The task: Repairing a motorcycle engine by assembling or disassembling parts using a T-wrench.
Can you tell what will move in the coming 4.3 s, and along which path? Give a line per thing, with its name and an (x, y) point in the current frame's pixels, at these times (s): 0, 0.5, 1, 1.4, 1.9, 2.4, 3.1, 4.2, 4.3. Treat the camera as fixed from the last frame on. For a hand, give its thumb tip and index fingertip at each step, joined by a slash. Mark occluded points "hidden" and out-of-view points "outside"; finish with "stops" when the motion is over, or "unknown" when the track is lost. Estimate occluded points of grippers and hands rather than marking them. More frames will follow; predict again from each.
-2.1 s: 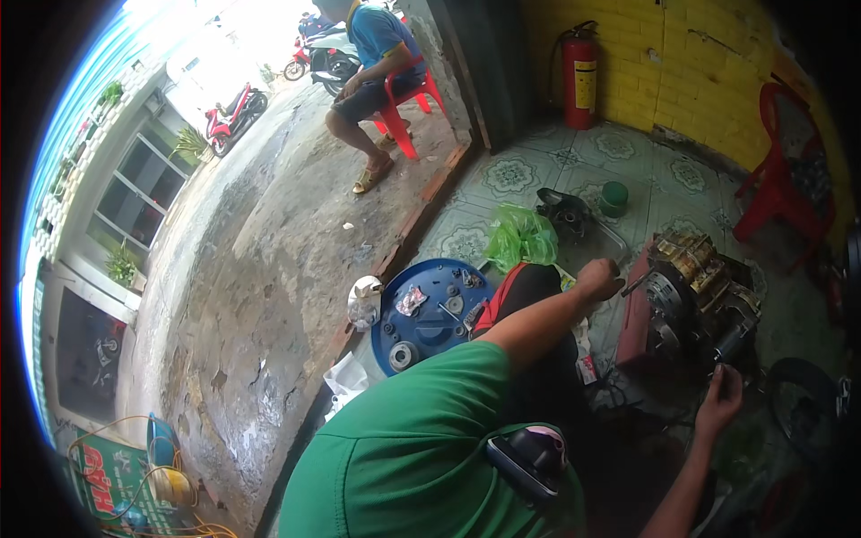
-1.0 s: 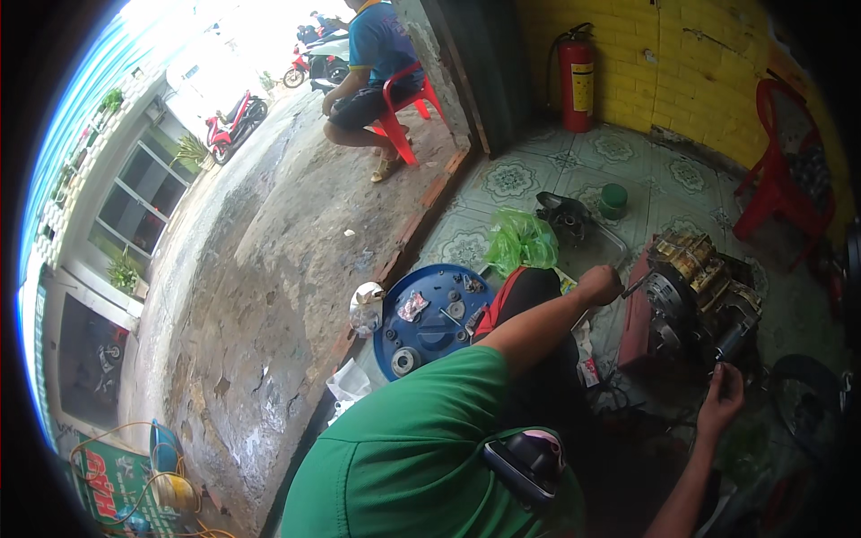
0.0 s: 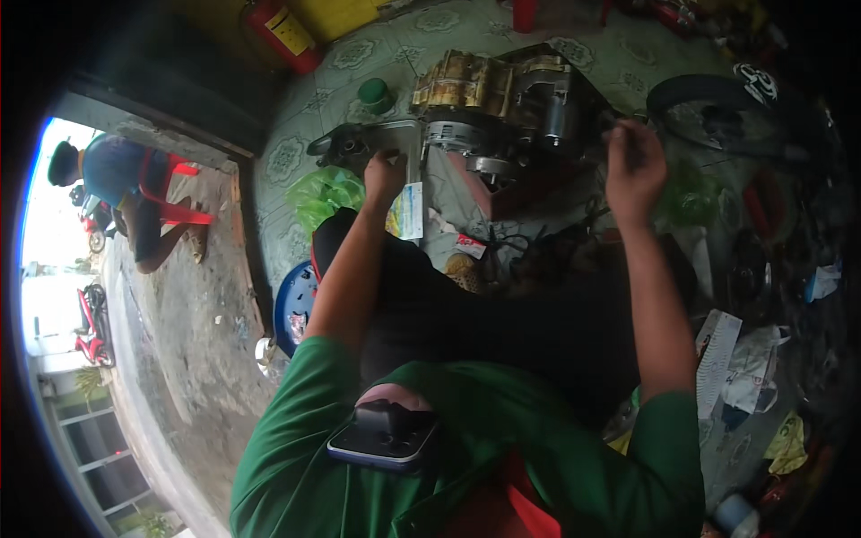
long steel bolt: (612, 121) (616, 112) (602, 103) (607, 111) (496, 174) (506, 182) (508, 189) hidden hidden
left hand: (401, 154)/(397, 155) (419, 150)/(421, 179) (424, 147)/(422, 162) (380, 136)/(389, 129) (476, 181)/(486, 168) (489, 177)/(495, 169) (501, 184)/(509, 181) (520, 253)/(523, 245) (520, 254)/(523, 247)
right hand: (614, 136)/(617, 126) (613, 131)/(613, 121) (567, 149)/(596, 114) (602, 135)/(602, 118) (520, 195)/(520, 186) (527, 199)/(527, 190) (524, 205)/(524, 195) (540, 238)/(537, 217) (540, 238)/(537, 217)

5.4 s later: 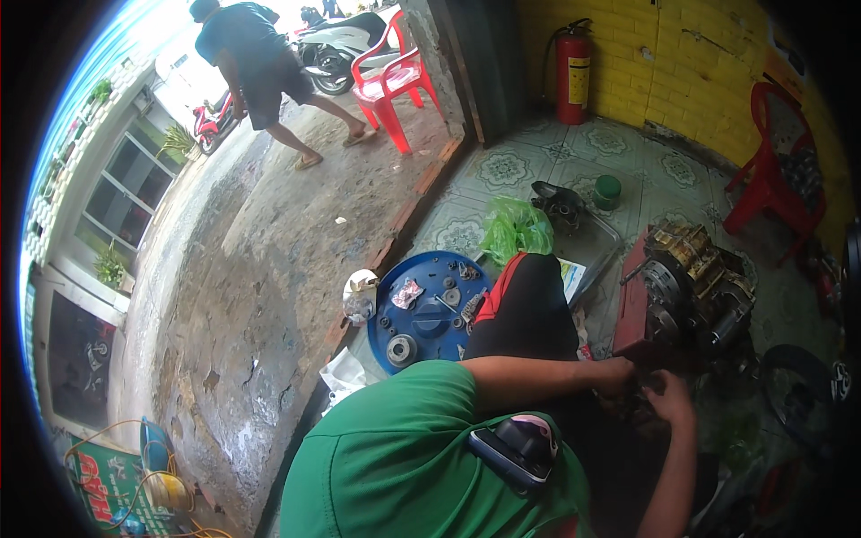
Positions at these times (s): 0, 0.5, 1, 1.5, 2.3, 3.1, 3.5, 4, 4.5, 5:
left hand: (627, 393)/(628, 387) (626, 393)/(627, 388) (625, 394)/(627, 389) (627, 394)/(626, 390) (624, 397)/(622, 391) (626, 393)/(624, 390) (626, 392)/(627, 385) (637, 379)/(639, 378) (642, 360)/(647, 356) (647, 349)/(659, 348)
right hand: (646, 390)/(655, 374) (646, 390)/(655, 374) (646, 390)/(655, 374) (646, 390)/(655, 374) (645, 390)/(655, 374) (646, 390)/(656, 374) (647, 389)/(655, 374) (645, 393)/(652, 378) (642, 379)/(650, 367) (654, 369)/(660, 361)

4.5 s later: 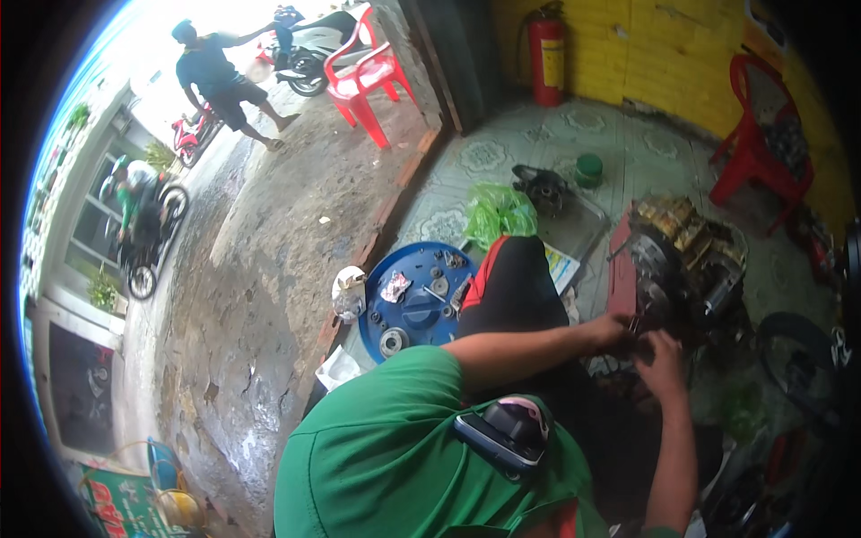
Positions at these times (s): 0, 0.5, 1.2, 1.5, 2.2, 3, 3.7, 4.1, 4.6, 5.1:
motorcycle engine: (683, 265) (683, 265) (683, 265) (683, 265) (683, 265) (691, 268) (695, 256) (705, 255) (706, 227) (696, 217)
long steel bolt: (632, 327) (641, 319) (643, 321) (643, 320) (642, 325) (743, 330) (721, 316) (728, 329) hidden hidden
left hand: (635, 335)/(640, 331) (639, 324)/(652, 322) (640, 310)/(654, 315) (637, 308)/(654, 315) (635, 315)/(654, 320) (688, 275)/(703, 221) (699, 245)/(712, 211) (709, 238)/(727, 207) stops
right hand: (638, 354)/(645, 342) (649, 343)/(653, 335) (647, 341)/(654, 335) (648, 342)/(655, 335) (649, 342)/(655, 337) (754, 337)/(743, 336) (718, 331)/(723, 327) (725, 339)/(730, 336) (737, 287)/(742, 285) (742, 282)/(748, 284)

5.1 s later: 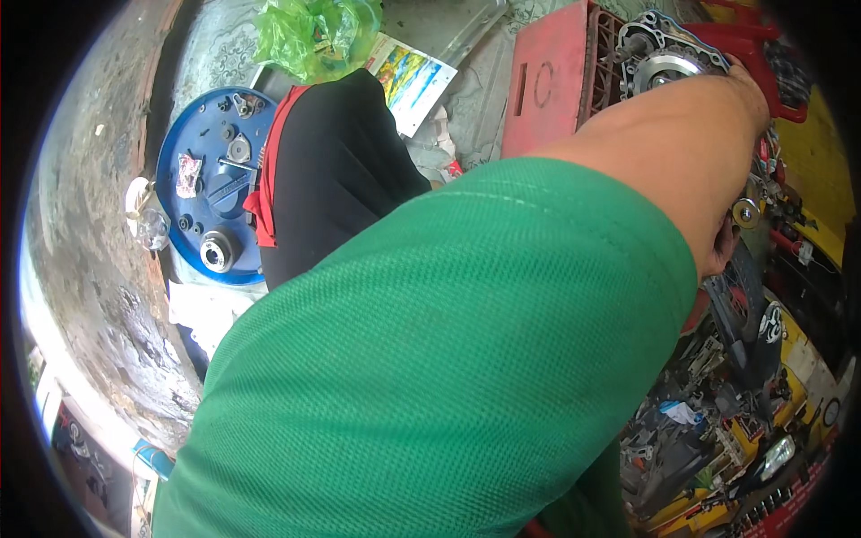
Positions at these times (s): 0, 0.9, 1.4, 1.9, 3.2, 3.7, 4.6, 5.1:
motorcycle engine: (686, 81) (696, 91) (663, 123) (660, 82) (643, 98) (670, 104) (672, 171) (672, 171)
left hand: (701, 142)/(730, 106) (708, 156)/(739, 118) (695, 129)/(725, 97) (690, 114)/(729, 98) (594, 82)/outside (247, 246)/(246, 233) (650, 182)/(674, 165) (556, 206)/(545, 194)
right hand: (719, 208)/(723, 211) (717, 185)/(721, 198) (704, 174)/(717, 199) (703, 169)/(716, 189) (700, 162)/(708, 173) (713, 172)/(722, 180) (597, 348)/(656, 335) (696, 382)/(700, 375)

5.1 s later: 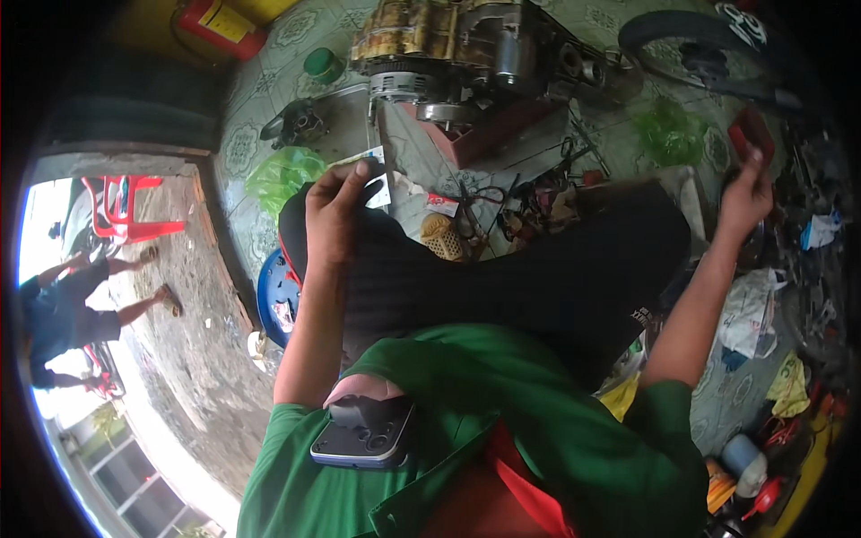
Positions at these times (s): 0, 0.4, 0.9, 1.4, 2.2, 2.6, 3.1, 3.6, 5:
left hand: (363, 163)/(370, 162) (469, 194)/(460, 181) (467, 198)/(465, 196) (591, 145)/(596, 161) (290, 132)/(302, 141) (409, 157)/(402, 143) (451, 193)/(450, 175) (466, 190)/(463, 177) (582, 154)/(579, 166)
right hand: (746, 151)/(747, 143) (650, 189)/(645, 182) (652, 143)/(644, 150) (668, 182)/(710, 138) (727, 204)/(734, 194) (619, 156)/(622, 138) (678, 190)/(677, 190) (705, 277)/(716, 278) (733, 246)/(712, 249)

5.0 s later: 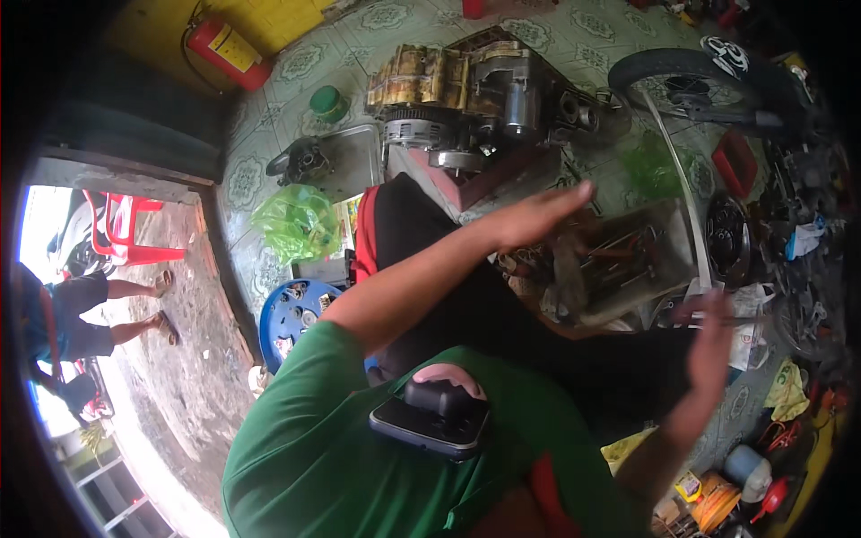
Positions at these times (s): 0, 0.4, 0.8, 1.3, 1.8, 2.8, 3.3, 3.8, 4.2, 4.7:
long steel T-wrench: (691, 215) (543, 239) (530, 224) (539, 215) (529, 218) (526, 220) (519, 215) (517, 212) (517, 202) (519, 202)
left hand: (581, 201)/(577, 209) (556, 143)/(575, 159) (535, 145)/(554, 154) (542, 178)/(559, 193) (546, 266)/(533, 293) (527, 260)/(542, 269) (531, 244)/(525, 260) (526, 232)/(523, 249) (534, 229)/(522, 232) (535, 245)/(522, 271)
right hand: (717, 271)/(698, 276) (514, 329)/(537, 308) (501, 328)/(521, 299) (520, 318)/(526, 298) (573, 344)/(552, 300) (499, 348)/(480, 306) (496, 345)/(479, 313) (510, 340)/(493, 306) (535, 324)/(553, 290) (567, 328)/(521, 305)

